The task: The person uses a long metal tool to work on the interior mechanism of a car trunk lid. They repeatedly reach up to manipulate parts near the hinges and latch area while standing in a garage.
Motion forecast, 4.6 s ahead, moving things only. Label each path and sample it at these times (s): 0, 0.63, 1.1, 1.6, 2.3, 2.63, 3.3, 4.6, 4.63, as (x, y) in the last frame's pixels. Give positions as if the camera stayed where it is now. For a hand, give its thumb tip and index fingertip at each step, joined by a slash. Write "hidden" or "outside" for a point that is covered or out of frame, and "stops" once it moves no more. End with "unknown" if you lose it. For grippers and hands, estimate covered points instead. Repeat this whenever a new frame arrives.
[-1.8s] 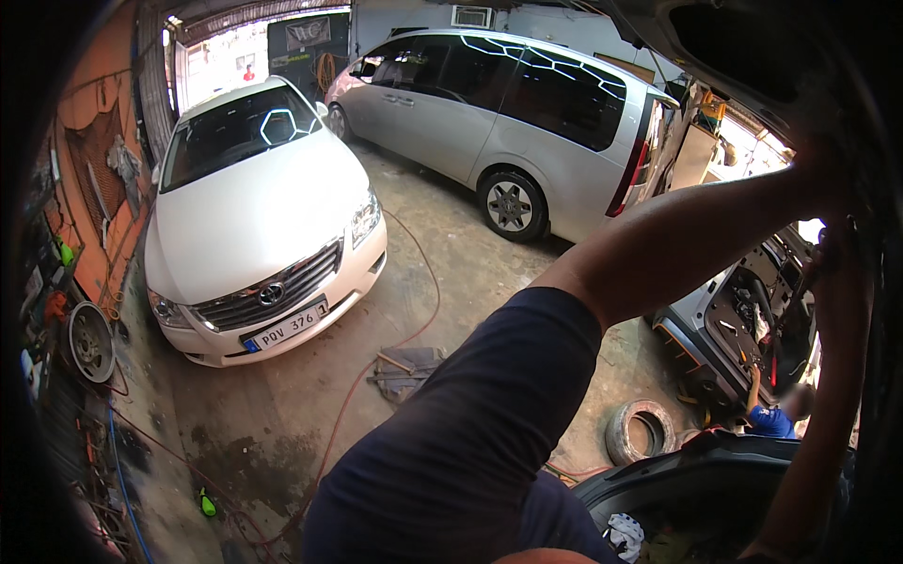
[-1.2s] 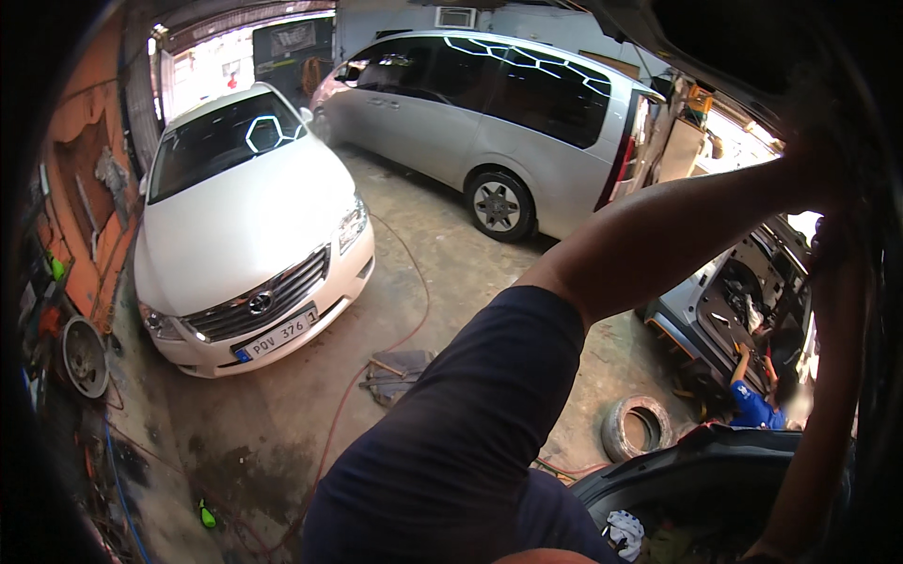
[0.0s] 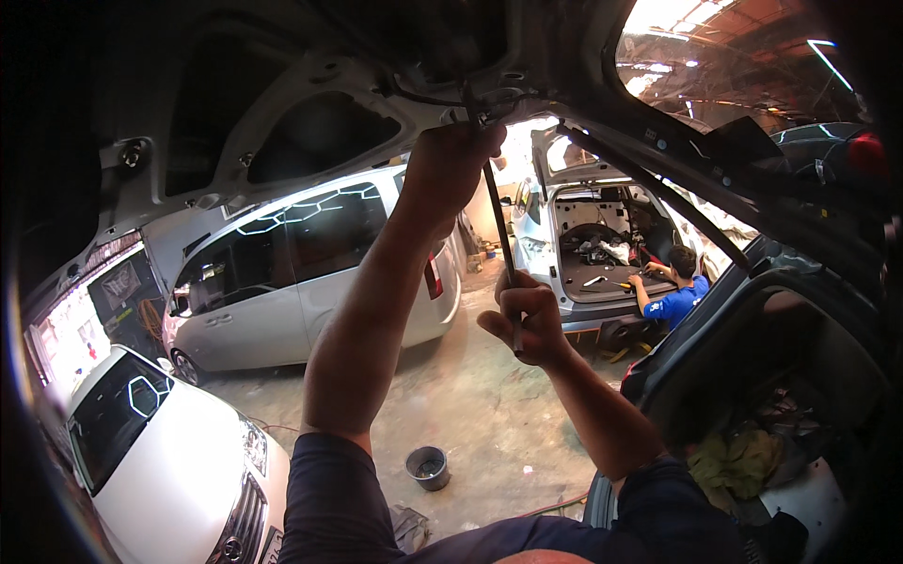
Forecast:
long metal T-handle socket wrench: (499, 219) (492, 222) (500, 247) (457, 273) (532, 202) (584, 187) (639, 140) (439, 241) (451, 234)
left hand: (500, 132)/(497, 153) (502, 177)/(491, 197) (531, 200)/(517, 215) (502, 267)/(479, 263) (542, 140)/(523, 145) (572, 96)/(570, 111) (609, 114)/(624, 103) (380, 84)/(451, 109) (377, 83)/(450, 110)
right hand: (477, 321)/(520, 322) (515, 341)/(509, 336) (515, 379)/(530, 324) (491, 390)/(487, 348) (539, 308)/(559, 257) (594, 288)/(606, 236) (658, 256)/(667, 199) (503, 388)/(530, 310) (499, 392)/(524, 311)

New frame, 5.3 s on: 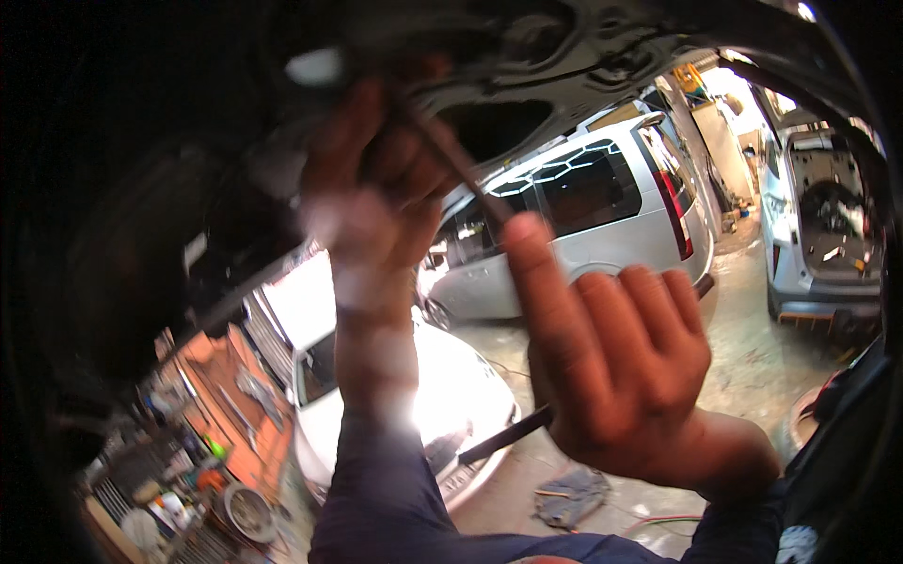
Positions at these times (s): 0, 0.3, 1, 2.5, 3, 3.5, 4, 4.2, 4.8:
long metal T-handle socket wrench: (459, 169) (562, 173) (787, 193) (745, 367) (705, 337) (631, 351) (605, 376) (592, 381) (602, 372)
left hand: (349, 98)/(442, 62) (468, 57)/(554, 74) (693, 62)/(689, 40) (693, 420)/(699, 425) (574, 513)/(578, 519) (548, 528)/(556, 529) (545, 545)/(553, 544) stops
right hand: (584, 295)/(547, 214) (605, 283)/(600, 185) (756, 388)/(757, 321) (722, 475)/(742, 438) (720, 426)/(720, 397) (673, 418)/(663, 400) (643, 429)/(629, 415) (634, 431)/(620, 418) (644, 420)/(630, 407)

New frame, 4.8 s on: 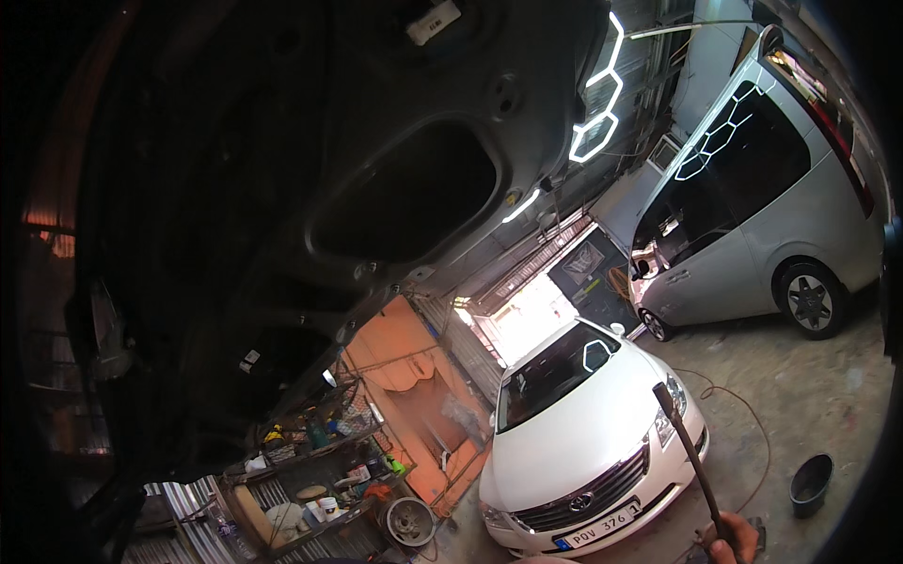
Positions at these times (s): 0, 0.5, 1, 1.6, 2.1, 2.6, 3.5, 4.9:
long metal T-handle socket wrench: (694, 462) (711, 463) (730, 484) (821, 172) (763, 62) (762, 46) (762, 34) (793, 118)
left hand: outside outside outside outside outside outside (673, 552)/(682, 555) (762, 77)/(795, 104)
right hand: (718, 543)/(718, 516) (739, 552)/(743, 519) outside/(751, 536) (878, 357)/(879, 285) unknown

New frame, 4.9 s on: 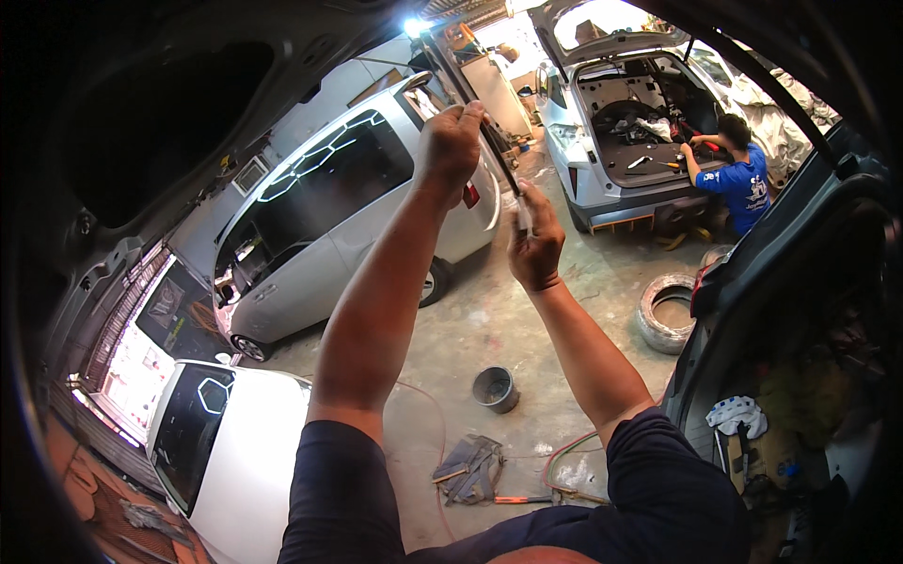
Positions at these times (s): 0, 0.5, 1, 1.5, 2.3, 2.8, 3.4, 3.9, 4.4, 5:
long metal T-handle socket wrench: (484, 130) (483, 125) (472, 94) (503, 163) (449, 512) (424, 544) (443, 542) (438, 562) outside hidden
left hand: (474, 106)/(488, 123) (478, 102)/(488, 123) (491, 100)/(495, 119) (472, 393)/(467, 395) outside outside (352, 552)/(364, 539) (353, 554)/(363, 542) (327, 554)/(339, 536) unknown
right hand: (512, 206)/(525, 187) (536, 178)/(519, 197) (520, 174)/(519, 160) (543, 215)/(529, 212) (522, 532)/(507, 530) (501, 552)/(489, 556) (528, 545)/(516, 542) (532, 563)/(523, 557) outside outside

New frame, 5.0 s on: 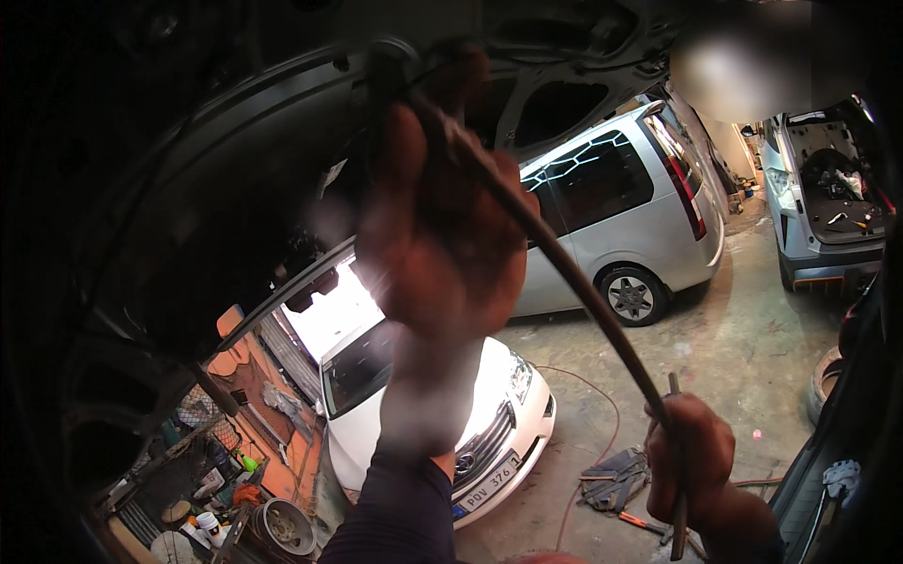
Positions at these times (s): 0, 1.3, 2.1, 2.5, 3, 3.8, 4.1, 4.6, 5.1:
long metal T-handle socket wrench: (571, 268) (566, 166) (642, 119) (688, 108) (699, 95) (682, 92) (687, 76) (675, 82) (670, 66)
left hand: (378, 129)/(461, 69) (381, 18)/outside (641, 85)/(679, 153) (700, 121)/(678, 66) (688, 96)/(674, 61) (677, 84)/(650, 37) (673, 73)/(652, 25) (659, 38)/(646, 26) (660, 51)/(620, 8)
right hand: (657, 442)/(660, 412) (643, 327)/(641, 285) (735, 399)/(759, 356) (769, 364)/(769, 339) (790, 360)/(768, 348) (789, 368)/(765, 340) (807, 362)/(781, 339) (788, 399)/(775, 342) (797, 371)/(771, 344)

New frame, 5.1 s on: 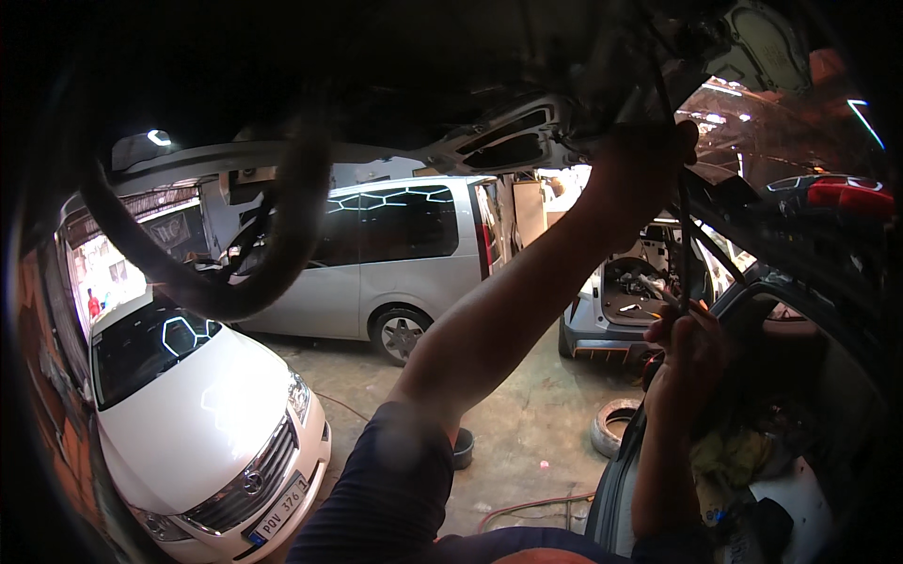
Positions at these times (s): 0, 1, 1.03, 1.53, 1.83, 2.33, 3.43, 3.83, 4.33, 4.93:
long metal T-handle socket wrench: (680, 183) (689, 183) (692, 182) (683, 187) (676, 185) (675, 188) (665, 196) (642, 339) (589, 456) (524, 505)
left hand: (678, 176)/(683, 156) (693, 167)/(691, 170) (694, 165)/(693, 167) (674, 177)/(691, 159) (669, 171)/(683, 150) (690, 138)/(678, 155) (659, 100)/(661, 130) (543, 444)/(547, 443) (508, 444)/(519, 448) (470, 431)/(480, 430)
right hand: (696, 316)/(679, 308) (701, 308)/(688, 298) (702, 313)/(691, 302) (698, 320)/(678, 311) (704, 309)/(671, 304) (685, 309)/(686, 300) (659, 282)/(674, 224) (662, 432)/(677, 399) (623, 511)/(617, 488) (557, 551)/(554, 529)

